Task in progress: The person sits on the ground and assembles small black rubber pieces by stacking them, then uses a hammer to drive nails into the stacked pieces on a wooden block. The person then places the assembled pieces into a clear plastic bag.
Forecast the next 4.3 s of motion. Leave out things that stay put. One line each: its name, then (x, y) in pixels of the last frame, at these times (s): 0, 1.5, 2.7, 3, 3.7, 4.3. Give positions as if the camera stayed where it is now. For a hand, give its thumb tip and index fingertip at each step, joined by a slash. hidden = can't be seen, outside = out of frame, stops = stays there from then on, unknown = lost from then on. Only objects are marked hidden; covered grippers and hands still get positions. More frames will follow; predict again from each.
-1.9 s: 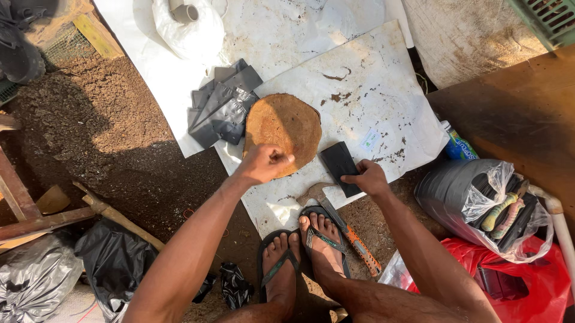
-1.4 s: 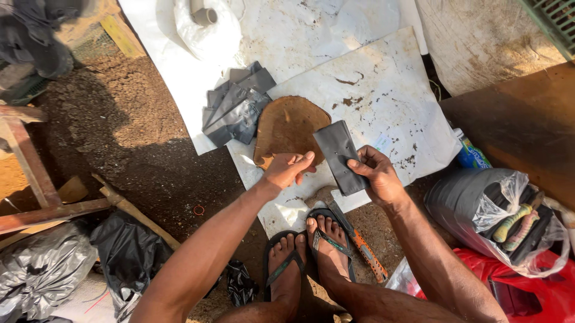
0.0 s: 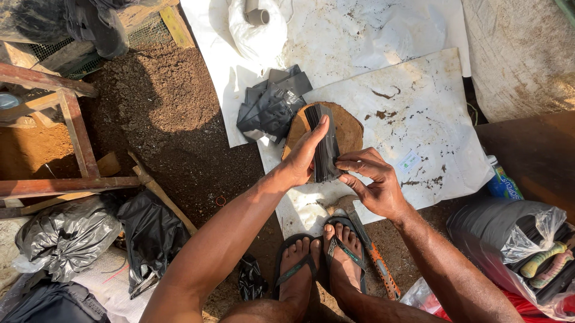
stack of black plastic pieces: (323, 144) (324, 142) (336, 149) (338, 141) (345, 131) (353, 134)
left hand: (321, 119)/(339, 132) (335, 164)/(335, 133) (337, 154)/(341, 149) (328, 132)/(335, 141) (337, 125)/(346, 128) (350, 159)/(358, 139)
right hand: (339, 181)/(338, 165) (339, 176)/(341, 162) (429, 148)/(437, 152) (354, 183)/(361, 165) (366, 157)/(361, 149) (366, 158)/(365, 150)

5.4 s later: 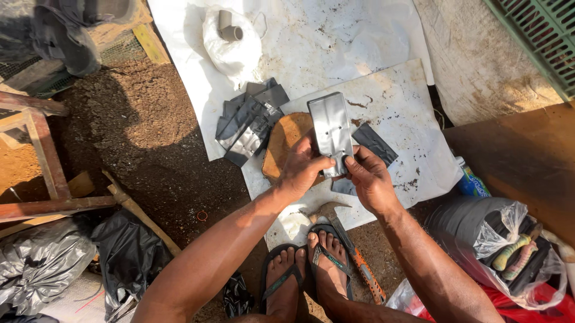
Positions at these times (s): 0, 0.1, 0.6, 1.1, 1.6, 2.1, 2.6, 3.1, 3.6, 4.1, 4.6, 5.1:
stack of black plastic pieces: (331, 136) (325, 146) (317, 141) (313, 138) (316, 140) (315, 139) (312, 140) (318, 142) (309, 151) (305, 139) (316, 136) (313, 135)
left hand: (332, 160)/(334, 136) (330, 166)/(333, 135) (320, 138)/(316, 136) (319, 139)/(307, 136) (322, 138)/(309, 137) (330, 152)/(313, 136) (319, 156)/(325, 141) (317, 153)/(320, 153) (298, 156)/(319, 151) (307, 146)/(315, 142) (326, 153)/(316, 150) (321, 149)/(306, 152)
right hand: (352, 155)/(340, 153) (351, 159)/(337, 156) (340, 160)/(330, 160) (332, 167)/(332, 159) (333, 165)/(330, 164) (335, 163)/(332, 163) (328, 171)/(330, 164) (335, 169)/(338, 162) (399, 145)/(395, 149) (363, 173)/(365, 166) (322, 171)/(323, 157) (326, 171)/(325, 159)

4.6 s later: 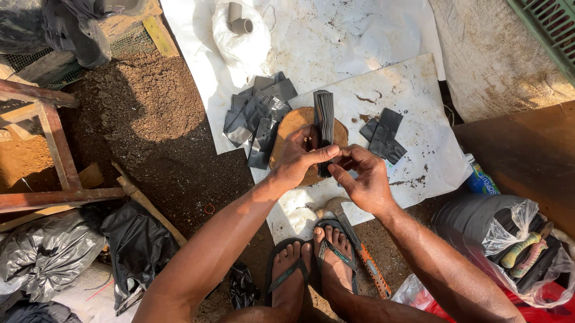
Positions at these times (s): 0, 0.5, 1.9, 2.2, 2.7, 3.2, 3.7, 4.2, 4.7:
stack of black plastic pieces: (324, 133) (322, 132) (330, 131) (331, 134) (330, 139) (330, 145) (331, 155) (338, 166) (323, 146)
flat black plastic piece: hidden hidden hidden hidden hidden hidden hidden (371, 160) (377, 135)
left hand: (334, 150)/(325, 147) (330, 146)/(314, 149) (331, 145)/(323, 149) (335, 147)/(327, 154) (335, 154)/(332, 155) (327, 166)/(328, 159) (335, 168)/(327, 173) (330, 169)/(326, 176) (322, 152)/(321, 157)
right hand: (330, 168)/(331, 154) (334, 168)/(333, 157) (334, 166)/(336, 155) (341, 164)/(341, 157) (350, 160)/(348, 152) (328, 189)/(341, 152) (343, 174)/(345, 163) (390, 169)/(384, 171) (361, 174)/(363, 156)

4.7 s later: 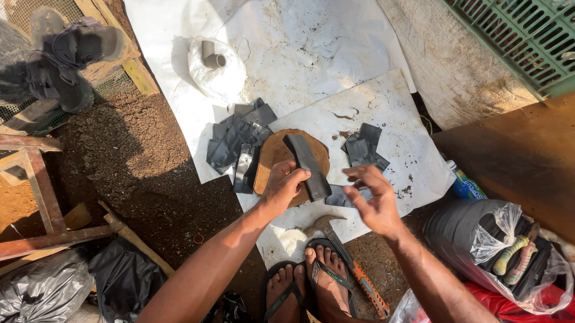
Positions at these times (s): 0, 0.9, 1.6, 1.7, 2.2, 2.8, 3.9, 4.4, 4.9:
flat black plastic piece: hidden hidden hidden hidden (334, 171) (355, 177) stops
left hand: (307, 172)/(307, 178) (318, 173)/(311, 178) (324, 178)/(318, 173) (325, 179)/(323, 165) (306, 177)/(322, 173) (302, 170)/(310, 158) (304, 158)/(307, 161) (314, 169)/(301, 173) (317, 170)/(305, 173)
right hand: (346, 191)/(347, 173) (328, 188)/(325, 174) (328, 182)/(325, 175) (329, 182)/(327, 175) (357, 176)/(348, 175) (393, 164)/(392, 153) (318, 180)/(316, 175) (319, 179)/(316, 173) (321, 177)/(320, 173)

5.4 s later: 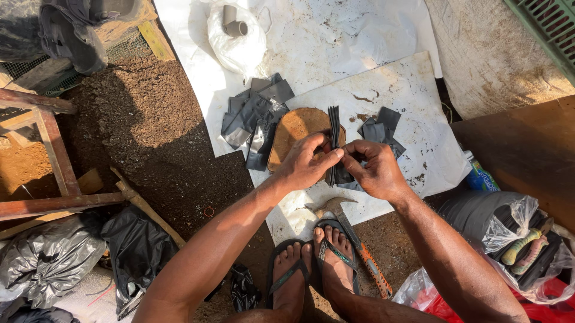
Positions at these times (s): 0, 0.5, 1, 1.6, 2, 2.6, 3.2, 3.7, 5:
stack of black plastic pieces: (333, 144) (337, 159) (331, 139) (331, 134) (326, 133) (328, 135) (327, 132) (331, 132) (307, 162)
flat black plastic piece: hidden (352, 165) (410, 150) hidden hidden hidden hidden hidden (373, 154)
left hand: (340, 153)/(332, 154) (338, 160)/(334, 164) (322, 139)/(337, 129) (338, 140)/(332, 144) (331, 136)/(325, 144) (330, 135)/(325, 142) (331, 138)/(321, 145) (326, 139)/(305, 121) (290, 167)/(286, 169)
right hand: (342, 158)/(343, 157) (359, 165)/(356, 164) (425, 158)/(421, 159) (345, 187)/(354, 147) (335, 179)/(336, 148) (340, 179)/(340, 151) (332, 183)/(337, 150) (339, 157)/(342, 155) (331, 160)/(331, 154)

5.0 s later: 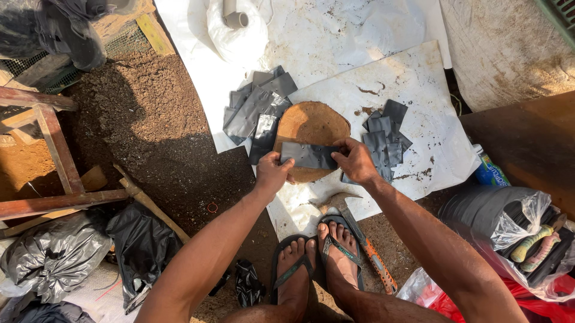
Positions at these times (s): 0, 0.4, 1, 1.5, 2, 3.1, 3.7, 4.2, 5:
stack of black plastic pieces: (310, 156) (308, 151) (308, 151) (308, 151) (308, 151) (308, 151) (308, 151) (308, 151) (291, 147)
claw hammer with orange handle: (361, 240) (361, 240) (361, 240) (361, 240) (361, 240) (360, 234) (373, 186) (363, 182) (372, 234)
small metal nail: hidden (260, 152) (317, 144) (319, 143) (325, 148) (326, 149) (326, 151) (325, 150) hidden
left hand: (293, 161)/(289, 163) (261, 149)/(264, 142) (318, 144)/(318, 139) (322, 145)/(322, 142) (326, 147)/(325, 146) (324, 152)/(326, 147) (320, 161)/(328, 151) (322, 157)/(327, 149) (279, 124)/(288, 126)
right hand: (334, 154)/(335, 148) (345, 154)/(342, 143) (343, 173)/(335, 153) (344, 175)/(334, 153) (345, 177)/(333, 154) (348, 229)/(354, 228) (368, 192)/(375, 193) (362, 186)/(371, 190) (358, 220)/(363, 233)

